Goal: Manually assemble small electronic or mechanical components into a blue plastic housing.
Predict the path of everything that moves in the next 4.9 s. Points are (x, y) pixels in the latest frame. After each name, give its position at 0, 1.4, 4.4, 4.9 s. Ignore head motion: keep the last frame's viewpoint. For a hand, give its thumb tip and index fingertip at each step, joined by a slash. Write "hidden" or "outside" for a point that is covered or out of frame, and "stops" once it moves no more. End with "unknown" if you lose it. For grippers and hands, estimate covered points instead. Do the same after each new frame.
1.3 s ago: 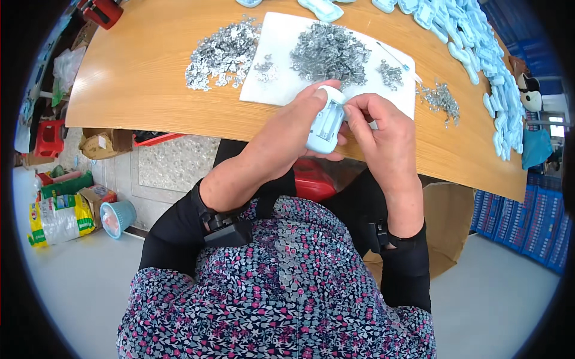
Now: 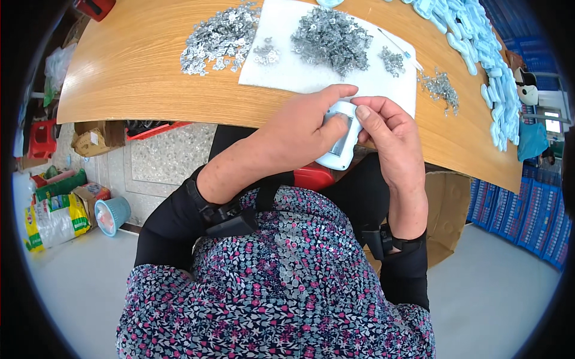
light blue plastic housing: (340, 136) (427, 204) hidden hidden
left hand: (338, 116)/(354, 92) (347, 121)/(360, 116) unknown
right hand: (364, 110)/(353, 106) (450, 208)/(453, 203) unknown

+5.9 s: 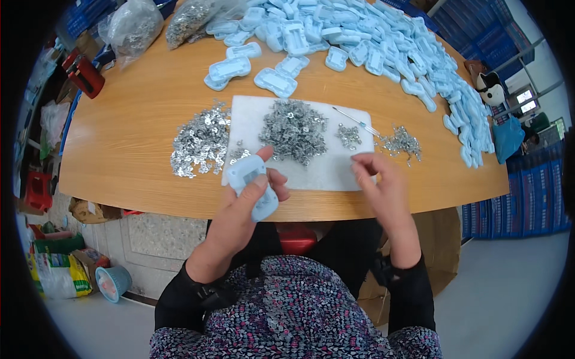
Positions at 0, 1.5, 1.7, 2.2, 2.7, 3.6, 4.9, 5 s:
light blue plastic housing: (252, 188) (297, 200) (297, 207) (303, 211) (317, 217) (312, 191) (265, 208) (264, 204)
small metal battery contact: hidden (328, 185) (312, 191) hidden hidden hidden hidden hidden
left hand: (261, 172)/(269, 151) (288, 162)/(324, 167) (282, 164)/(324, 175) (292, 172)/(322, 183) (305, 189)/(320, 183) (317, 169)/(336, 177) (279, 198)/(303, 176) (276, 195)/(300, 176)
right hand: (353, 173)/(354, 162) (337, 190)/(336, 189) (321, 195)/(321, 193) (323, 195)/(327, 184) (325, 193)/(322, 191) (327, 182)/(324, 174) (300, 184)/(296, 173) (308, 170)/(305, 161)

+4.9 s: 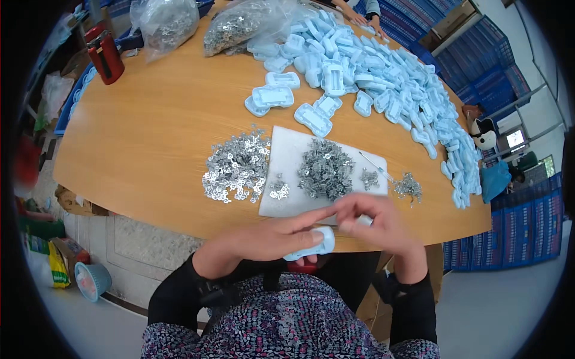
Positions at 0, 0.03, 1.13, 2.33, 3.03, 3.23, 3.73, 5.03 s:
light blue plastic housing: (311, 243) (309, 239) (310, 238) (304, 244) (297, 243) (298, 246) (299, 247) (304, 208)
left hand: (324, 235)/(335, 214) (320, 232)/(332, 213) (312, 241)/(329, 234) (313, 249)/(330, 234) (305, 250)/(319, 236) (307, 255)/(322, 240) (309, 258)/(328, 239) (322, 199)/(316, 176)
right hand: (340, 223)/(335, 213) (347, 211)/(342, 202) (387, 189)/(390, 188) (385, 189)/(387, 190) (376, 200)/(378, 194) (339, 206)/(340, 200) (305, 186)/(298, 179) (335, 209)/(332, 199)

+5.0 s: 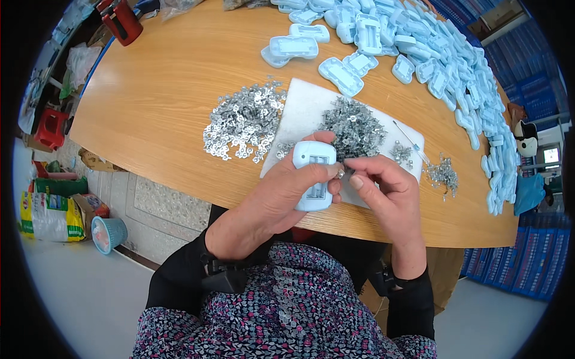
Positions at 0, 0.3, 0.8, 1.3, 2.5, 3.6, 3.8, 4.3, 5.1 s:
light blue plastic housing: (314, 176) (312, 175) (314, 187) (315, 190) (319, 196) (323, 203) (322, 202) (272, 196) (283, 185)
left hand: (335, 168)/(334, 140) (333, 165)/(330, 139) (306, 142)/(343, 155) (311, 145)/(346, 160) (312, 149)/(347, 171) (339, 184)/(361, 191) (339, 187)/(368, 185) (279, 183)/(296, 149) (277, 169)/(290, 145)
right hand: (351, 183)/(349, 170) (347, 181)/(347, 179) (346, 182)/(350, 176) (346, 186)/(351, 181) (343, 177)/(347, 167) (351, 194)/(348, 178) (354, 191)/(349, 176) (377, 216)/(384, 200) (426, 198)/(428, 194)

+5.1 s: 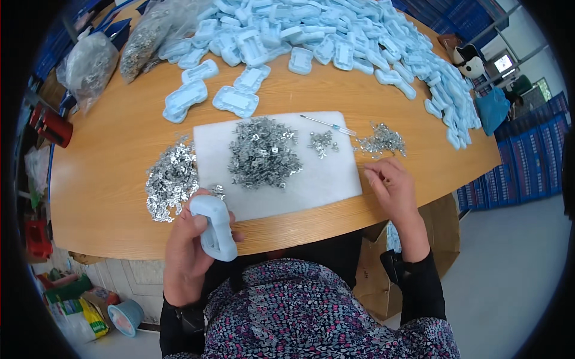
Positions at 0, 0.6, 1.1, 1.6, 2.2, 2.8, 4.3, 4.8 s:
light blue plastic housing: (214, 228) (248, 220) (248, 223) (250, 219) (251, 217) (250, 218) stops
small metal battery contact: hidden hidden hidden (335, 167) (313, 179) (303, 167) (298, 179) (298, 183)
left hand: (200, 219)/(208, 191) (218, 195)/(259, 180) (228, 200)/(266, 193) (236, 201)/(270, 191) (231, 192)/(271, 187) (231, 196)/(271, 189) (230, 198)/(270, 191) (237, 200)/(271, 193)
right hand: (370, 174)/(371, 170) (351, 153)/(350, 148) (367, 153)/(365, 146) (344, 169)/(344, 164) (321, 182)/(324, 178) (314, 169)/(315, 164) (307, 180)/(310, 177) (307, 187)/(304, 185)

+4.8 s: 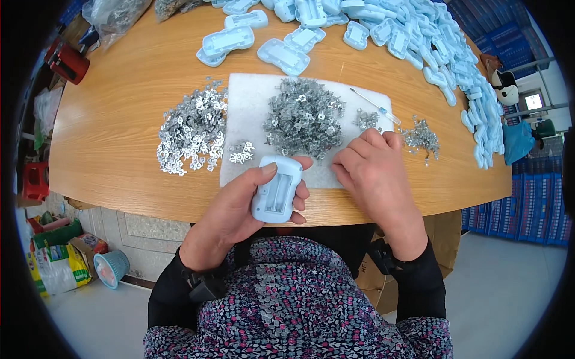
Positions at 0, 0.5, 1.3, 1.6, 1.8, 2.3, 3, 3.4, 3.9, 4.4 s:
light blue plastic housing: (277, 189) (277, 188) (288, 190) (288, 189) (288, 189) (289, 191) (296, 191) (296, 195) (278, 193) (321, 209)
small metal battery contact: (335, 159) (335, 162) (302, 172) hidden hidden hidden hidden hidden hidden hidden
left hand: (270, 163)/(306, 163) (258, 152)/(307, 161) (282, 155)/(311, 165) (279, 151)/(315, 169) (274, 151)/(311, 171) (279, 154)/(308, 157) (289, 167)/(300, 147) (287, 172)/(303, 138) (284, 167)/(312, 154) (331, 180)/(353, 183)
right hand: (344, 165)/(342, 162) (348, 165)/(347, 161) (314, 178)/(319, 175) (310, 172)/(314, 166) (310, 171)/(315, 162) (308, 182)/(312, 180) (315, 166)/(311, 158) (315, 166)/(307, 155) (306, 179)/(301, 164) (348, 186)/(338, 177)

